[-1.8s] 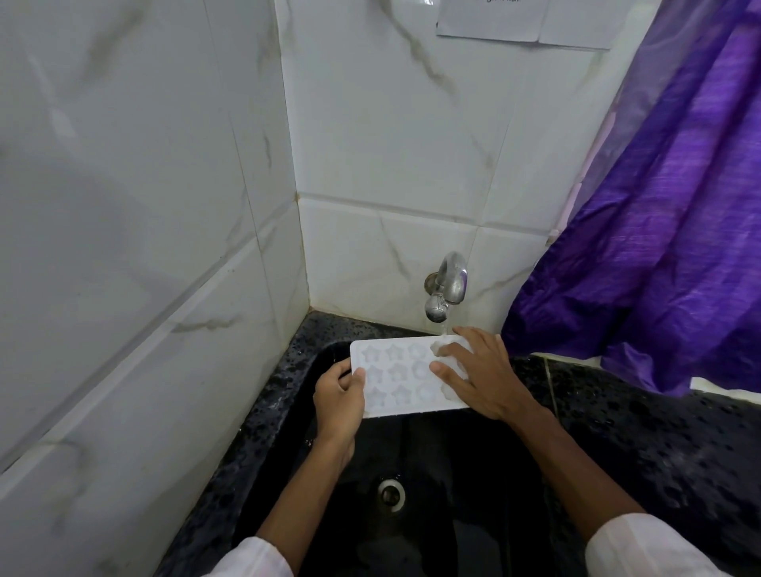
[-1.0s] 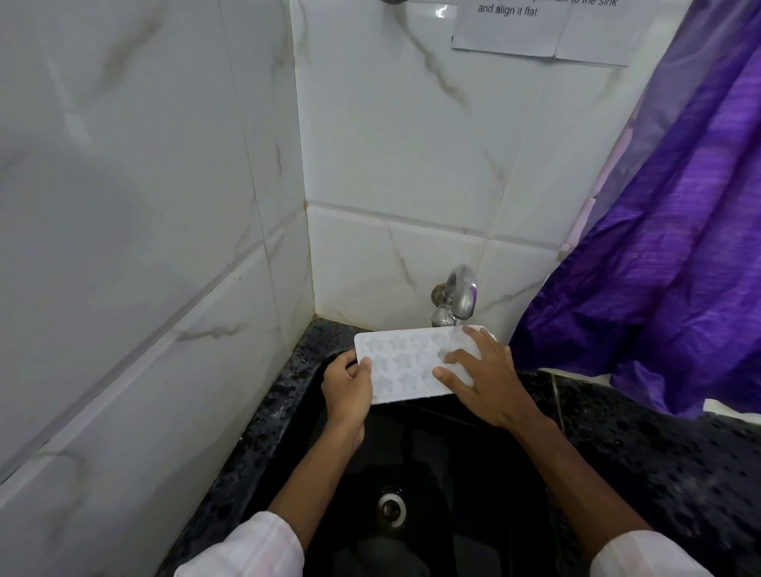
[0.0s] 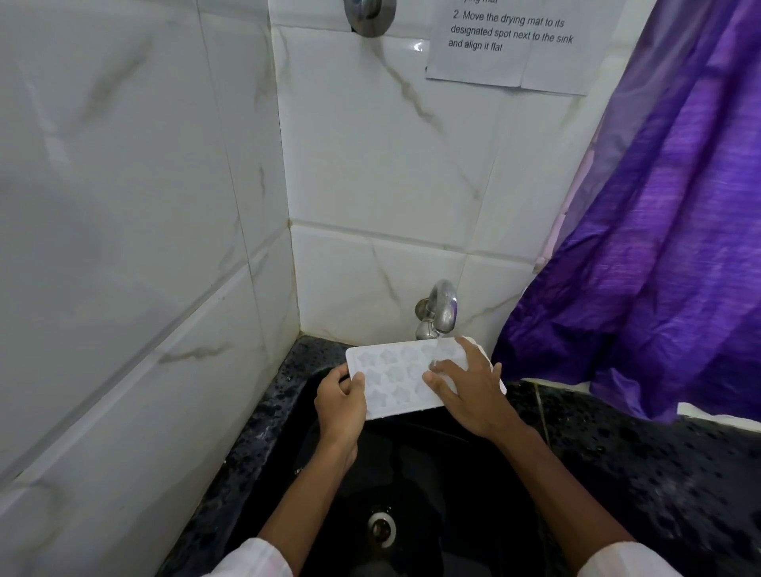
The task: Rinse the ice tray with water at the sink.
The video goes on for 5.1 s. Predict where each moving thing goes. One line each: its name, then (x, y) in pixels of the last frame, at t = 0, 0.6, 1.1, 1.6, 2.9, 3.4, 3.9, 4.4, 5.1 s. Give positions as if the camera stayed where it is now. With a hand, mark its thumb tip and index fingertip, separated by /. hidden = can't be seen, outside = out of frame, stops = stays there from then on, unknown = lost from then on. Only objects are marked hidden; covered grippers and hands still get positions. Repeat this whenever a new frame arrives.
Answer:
white plastic ice tray: (421, 377) (415, 378) (410, 363) (410, 366) (412, 444) (422, 408) (420, 410) (396, 441) (396, 427)
left hand: (355, 373)/(360, 365) (353, 376)/(357, 368) (347, 366)/(348, 358) (347, 371)/(349, 362) (338, 435)/(341, 421) (339, 401)/(341, 390) (331, 407)/(333, 394) (317, 424)/(319, 418) (316, 426)/(320, 417)
right hand: (431, 373)/(429, 369) (430, 379)/(432, 372) (434, 383)/(446, 364) (426, 381)/(432, 372) (482, 446)/(480, 435) (496, 423)/(501, 411) (506, 433)/(504, 419) (482, 368)/(477, 362) (426, 330)/(420, 335)

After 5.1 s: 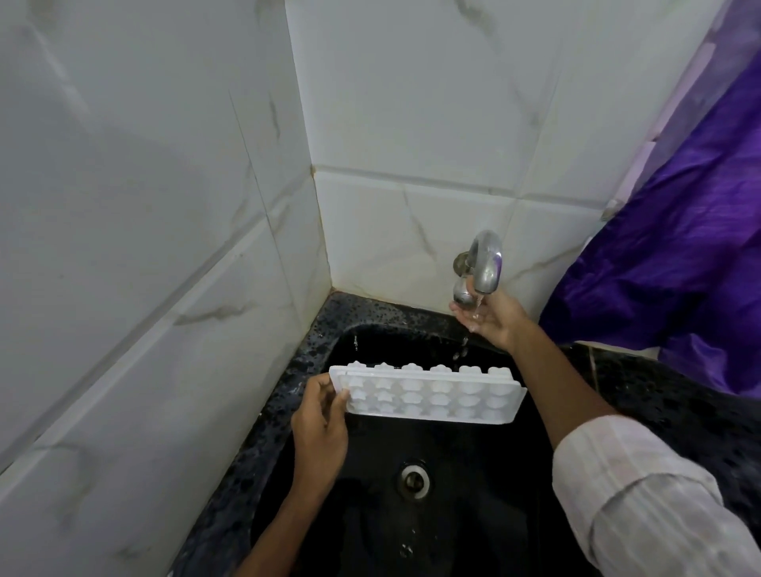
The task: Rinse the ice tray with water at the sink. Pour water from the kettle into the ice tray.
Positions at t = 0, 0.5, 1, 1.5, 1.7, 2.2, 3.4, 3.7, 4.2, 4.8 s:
white plastic ice tray: (427, 394) (449, 408) (472, 401) (470, 419) (469, 432) (468, 439) (715, 527) (747, 564) (740, 568) (750, 573)
left hand: (343, 389)/(345, 381) (367, 385)/(370, 376) (372, 386)/(380, 369) (374, 409)/(379, 400) (373, 419)/(375, 412) (368, 428)/(370, 416) (584, 471)/(585, 455) (625, 515)/(622, 497) (622, 527)/(618, 510) outside
right hand: (464, 288)/(458, 293) (532, 428)/(539, 413) (577, 445)/(571, 434) (580, 456)/(570, 445) (577, 468)/(565, 463) (582, 481)/(571, 473) outside outside outside outside

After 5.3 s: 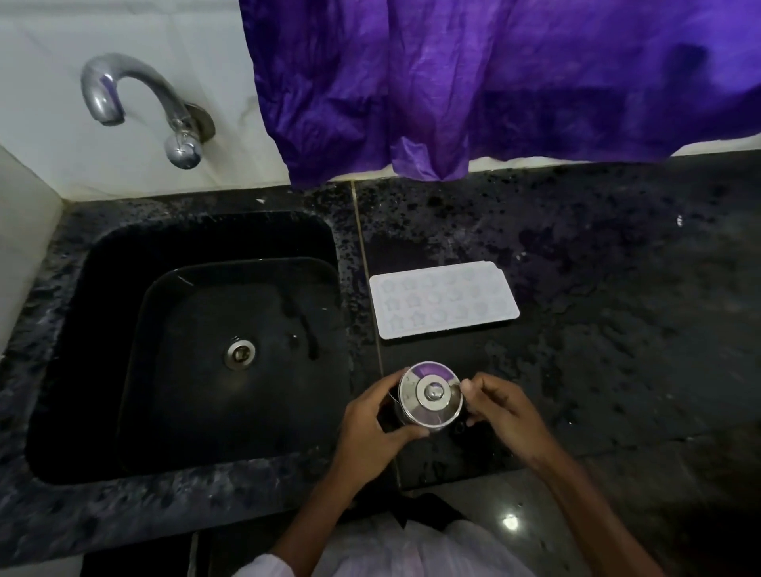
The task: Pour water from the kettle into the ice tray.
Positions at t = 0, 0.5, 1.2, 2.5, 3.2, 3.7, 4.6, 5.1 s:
small steel kettle with lid: (429, 396) (454, 351) (453, 274) (440, 263) (446, 257) (464, 256) (485, 253) (503, 252)
left hand: (431, 429)/(410, 370) (443, 381)/(421, 326) (380, 317)/(371, 303) (377, 319)/(371, 304) stops
right hand: (460, 383)/(473, 411) (473, 345)/(507, 370) (452, 257)/(494, 266) (433, 249)/(475, 250) (438, 242)/(478, 246) (454, 241)/(495, 246) (476, 238)/(518, 244) (495, 237)/(535, 244)

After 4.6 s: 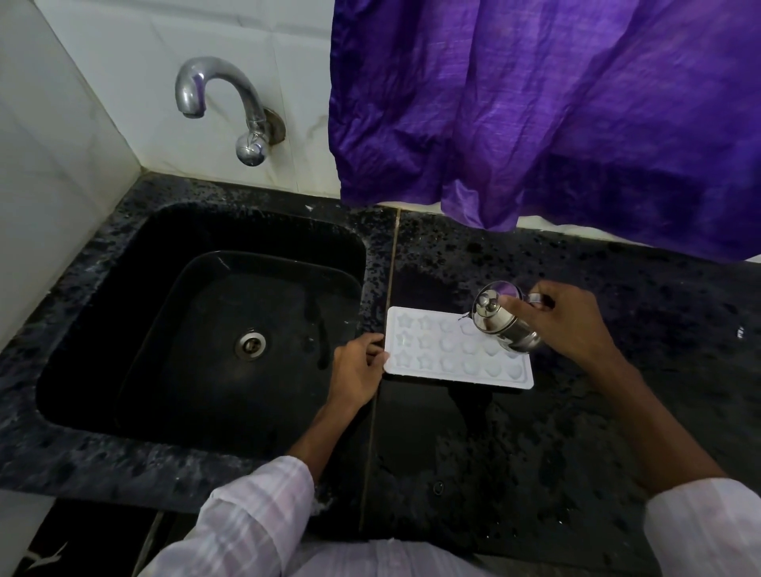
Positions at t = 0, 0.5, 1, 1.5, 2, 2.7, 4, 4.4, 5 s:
small steel kettle with lid: (508, 315) (526, 320) (541, 322) (559, 328) (570, 329) (564, 327) (537, 336) (522, 331) (499, 327)
right hand: (503, 297)/(545, 315) (522, 302)/(563, 319) (538, 302)/(577, 322) (557, 308)/(594, 329) (568, 309)/(599, 329) (562, 308)/(600, 327) (534, 322)/(576, 339) (518, 317)/(562, 335) (494, 312)/(540, 328)

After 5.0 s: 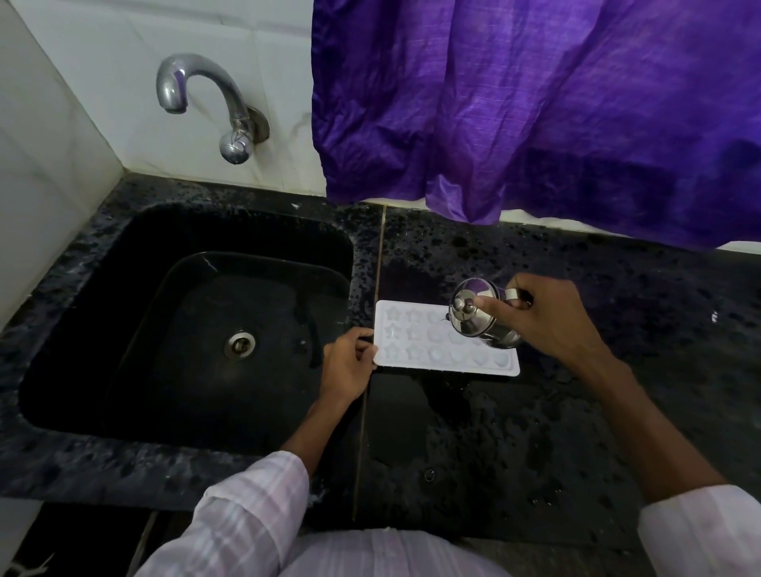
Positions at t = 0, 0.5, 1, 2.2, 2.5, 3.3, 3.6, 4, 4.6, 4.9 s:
small steel kettle with lid: (483, 313) (474, 316) (478, 331) (530, 340) (545, 344) (558, 328) (538, 324) (499, 315) (474, 326) (501, 336)
right hand: (478, 299)/(523, 313) (468, 305)/(513, 316) (470, 322)/(517, 331) (525, 332)/(571, 349) (539, 336)/(588, 353) (552, 320)/(596, 336) (530, 315)/(571, 328) (492, 307)/(532, 318) (466, 317)/(508, 324) (495, 330)/(538, 338)

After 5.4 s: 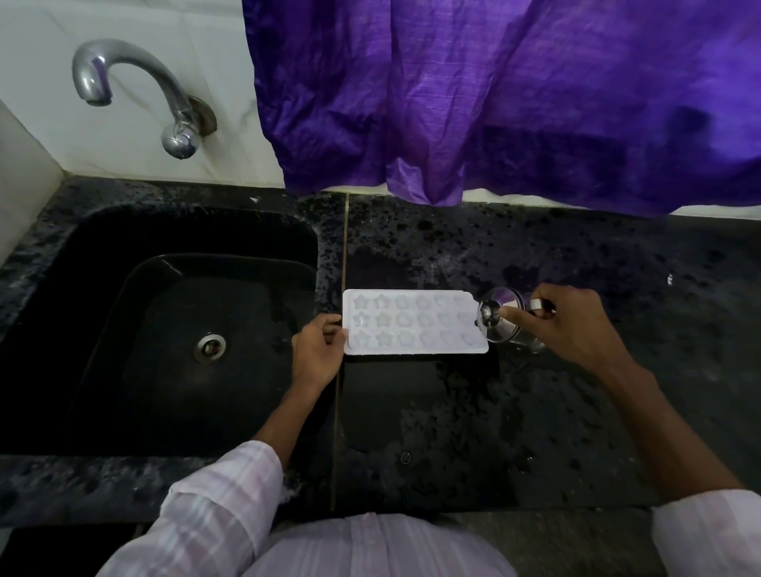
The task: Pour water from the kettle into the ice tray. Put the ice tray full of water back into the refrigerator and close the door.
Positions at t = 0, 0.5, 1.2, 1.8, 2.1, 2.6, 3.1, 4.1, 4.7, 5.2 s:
small steel kettle with lid: (509, 318) (515, 303) (490, 283) (449, 276) (446, 282) (421, 348) (364, 397) stops
left hand: (342, 329)/(337, 317) (341, 325)/(335, 315) (341, 325)/(337, 315) (336, 324)/(334, 313) (330, 325)/(330, 316) (336, 334)/(345, 329) (331, 390)/(337, 371) (318, 338)/(326, 330) (341, 314)/(344, 308) (341, 313)/(342, 305)
right hand: (504, 311)/(545, 322) (510, 293)/(549, 306) (483, 274)/(516, 283) (441, 270)/(478, 275) (442, 269)/(479, 282) (451, 330)/(445, 346) (387, 379)/(394, 405) (475, 349)/(464, 350) (488, 309)/(482, 309) (486, 309)/(478, 313)

